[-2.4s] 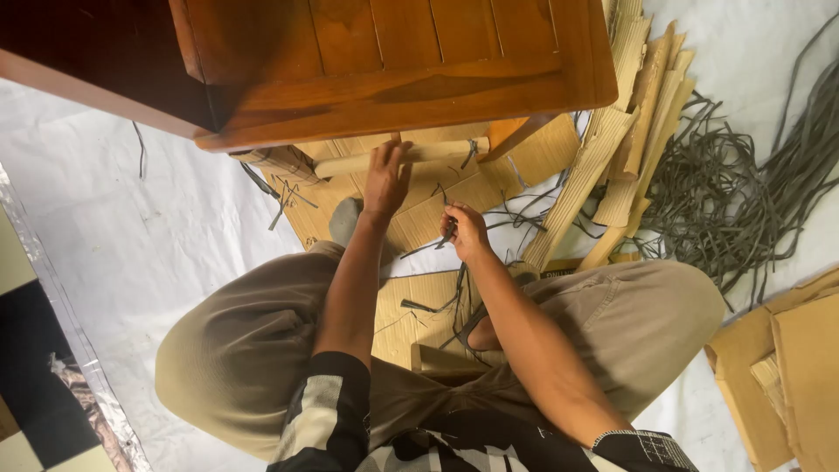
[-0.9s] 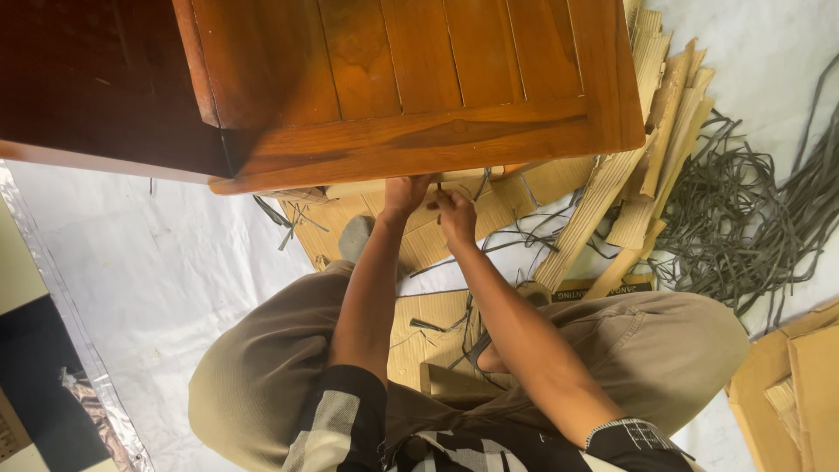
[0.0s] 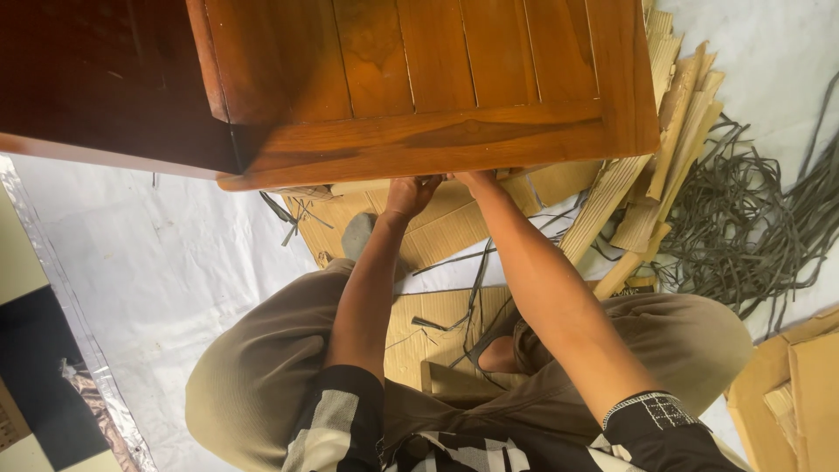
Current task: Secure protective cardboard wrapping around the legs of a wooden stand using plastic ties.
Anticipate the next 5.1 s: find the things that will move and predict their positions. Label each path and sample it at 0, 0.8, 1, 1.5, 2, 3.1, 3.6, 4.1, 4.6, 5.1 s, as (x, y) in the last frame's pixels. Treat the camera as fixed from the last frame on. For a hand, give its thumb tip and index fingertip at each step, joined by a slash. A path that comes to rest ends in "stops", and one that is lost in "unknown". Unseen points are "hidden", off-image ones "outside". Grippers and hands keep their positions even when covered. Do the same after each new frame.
left hand: (447, 175)/(438, 180) (442, 169)/(433, 175) (440, 168)/(435, 172) (438, 165)/(442, 168) (452, 168)/(444, 174) (442, 171)/(439, 174) (442, 179)/(434, 178) (451, 178)/(436, 175) (431, 164)/(431, 165) (424, 161)/(425, 168)
right hand: (451, 163)/(444, 177) (446, 186)/(458, 166) (445, 182)/(450, 174) (442, 195)/(448, 204) (446, 185)/(446, 184) (451, 177)/(449, 173) (445, 174)/(444, 174) (450, 170)/(449, 174) (448, 173)/(449, 175) (452, 189)/(453, 192)

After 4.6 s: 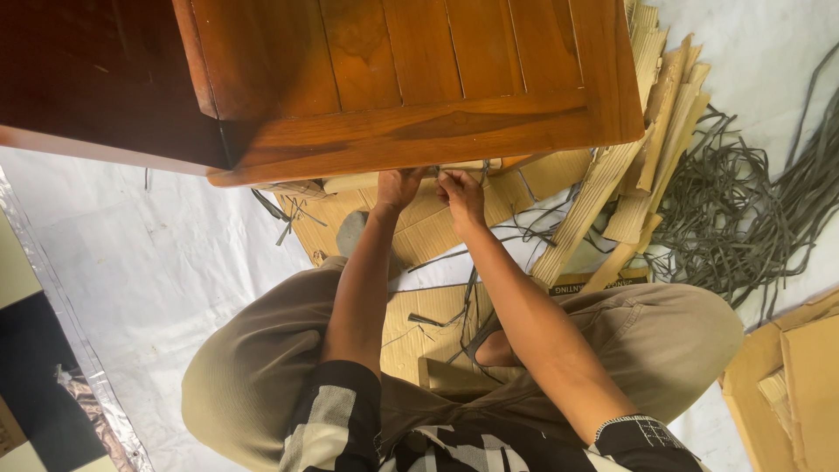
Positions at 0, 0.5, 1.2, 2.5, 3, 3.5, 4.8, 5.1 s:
right hand: (439, 174)/(441, 176) (444, 190)/(446, 192) (442, 188)/(441, 189) (438, 170)/(438, 169) (439, 168)/(439, 167) (435, 175)/(433, 169) (435, 184)/(438, 184) (437, 190)/(439, 192)

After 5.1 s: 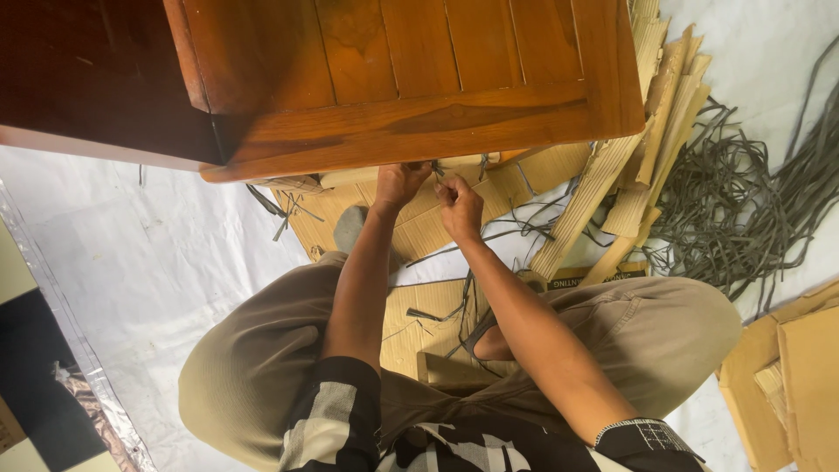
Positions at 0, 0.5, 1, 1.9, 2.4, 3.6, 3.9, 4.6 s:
short dark plastic tie: (438, 170) (435, 169) (454, 162) stops
long dark plastic tie: (465, 290) (465, 290) (465, 290) (481, 255) (489, 249) (442, 251) (442, 254) (472, 249)
thin dark plastic tie: (443, 250) (443, 250) (443, 250) (443, 250) (443, 250) (443, 250) (502, 231) (496, 224)
left hand: (435, 167)/(424, 173) (436, 174)/(428, 161) (446, 180)/(433, 156) (478, 252)/(466, 248) (470, 220)/(467, 224) (429, 214)/(422, 213) (442, 234)/(437, 229) (466, 221)/(461, 210)
right hand: (437, 186)/(440, 189) (450, 239)/(452, 243) (491, 261)/(491, 257) (484, 274)/(478, 259) (491, 262)/(493, 254) (479, 283)/(479, 275) (541, 236)/(542, 227) (515, 227)/(508, 219)

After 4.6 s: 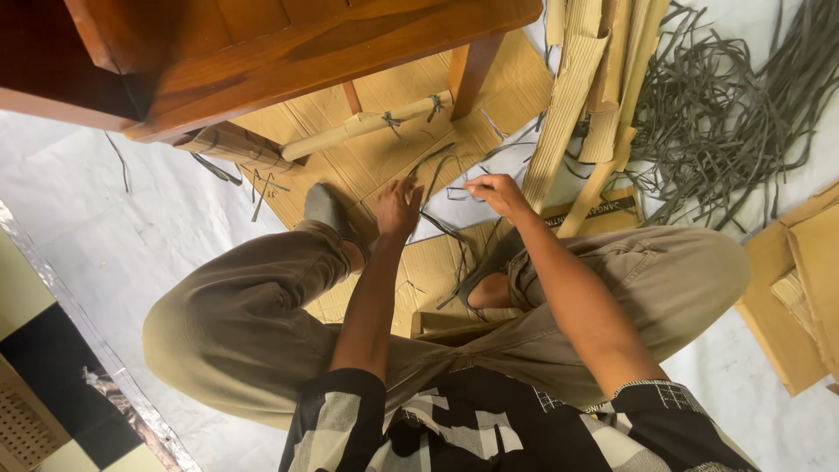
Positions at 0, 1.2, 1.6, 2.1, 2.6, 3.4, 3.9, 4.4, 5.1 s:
long dark plastic tie: (427, 216) (409, 179) stops
thin dark plastic tie: (446, 187) (410, 203) (402, 197) (402, 219) (379, 222) (294, 180) (271, 180) (294, 175) (285, 185)
left hand: (421, 190)/(416, 181) (415, 184)/(414, 186) (415, 189)/(413, 188) (432, 227)/(430, 220) (345, 152)/(343, 137) (348, 149)/(348, 154) (348, 149)/(347, 149) (347, 153)/(346, 159) (349, 157)/(347, 158)
right hand: (471, 190)/(465, 183) (437, 205)/(437, 205) (457, 195)/(467, 185) (442, 172)/(433, 174) (427, 195)/(421, 185) (369, 179)/(368, 169) (362, 180)/(360, 180) (383, 181)/(375, 184) (358, 172)/(360, 171)

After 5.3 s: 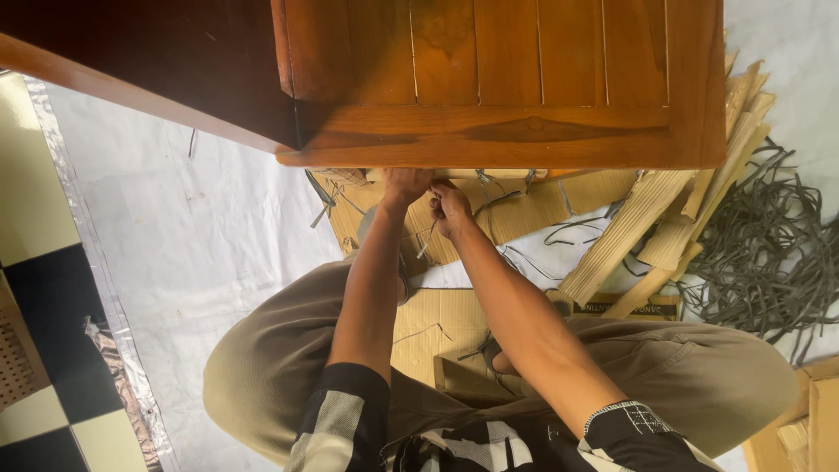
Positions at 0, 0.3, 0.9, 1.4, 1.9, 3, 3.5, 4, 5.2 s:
thin dark plastic tie: (433, 203) (430, 183) (430, 166) (432, 166) (438, 178) (439, 182) (435, 183) (433, 176) (435, 166)
right hand: (432, 185)/(434, 181) (431, 184)/(432, 184) (432, 149)/(433, 155) (438, 140)/(432, 153) (440, 178)/(435, 192) (439, 194)/(435, 199) (435, 201)/(441, 193) (434, 192)/(429, 189) (440, 169)/(439, 169)

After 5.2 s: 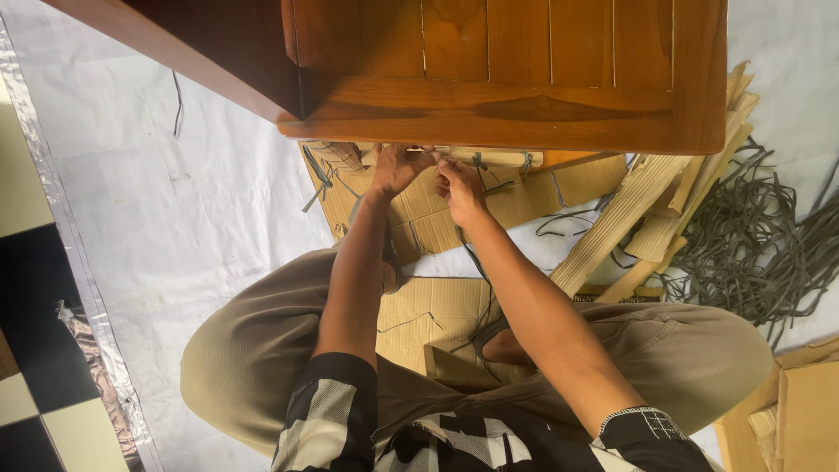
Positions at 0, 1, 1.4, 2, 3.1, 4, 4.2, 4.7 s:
left hand: (442, 157)/(433, 152) (422, 144)/(416, 148) (432, 158)/(417, 139) (429, 158)/(431, 156) (427, 154)/(428, 155) (425, 159)/(427, 154) (423, 163)/(426, 156) (423, 155)/(426, 154)
right hand: (439, 160)/(437, 160) (436, 184)/(436, 189) (444, 181)/(442, 177) (436, 170)/(431, 166) (436, 154)/(435, 152) (436, 157)/(434, 156) (433, 155)/(433, 154) (432, 167)/(435, 162)

